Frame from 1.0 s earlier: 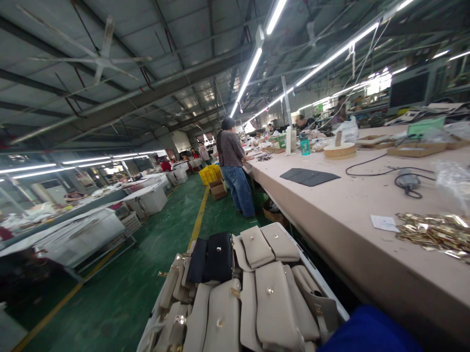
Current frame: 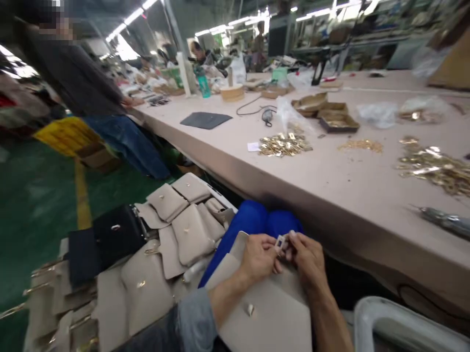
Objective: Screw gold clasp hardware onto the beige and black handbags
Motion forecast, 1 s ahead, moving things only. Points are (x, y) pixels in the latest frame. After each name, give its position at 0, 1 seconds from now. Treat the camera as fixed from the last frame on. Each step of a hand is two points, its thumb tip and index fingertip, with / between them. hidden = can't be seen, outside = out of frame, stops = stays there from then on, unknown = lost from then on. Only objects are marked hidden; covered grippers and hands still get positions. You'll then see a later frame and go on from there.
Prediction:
beige handbag: (263, 307) (271, 322)
left hand: (287, 243)/(283, 247) (291, 252)/(289, 250)

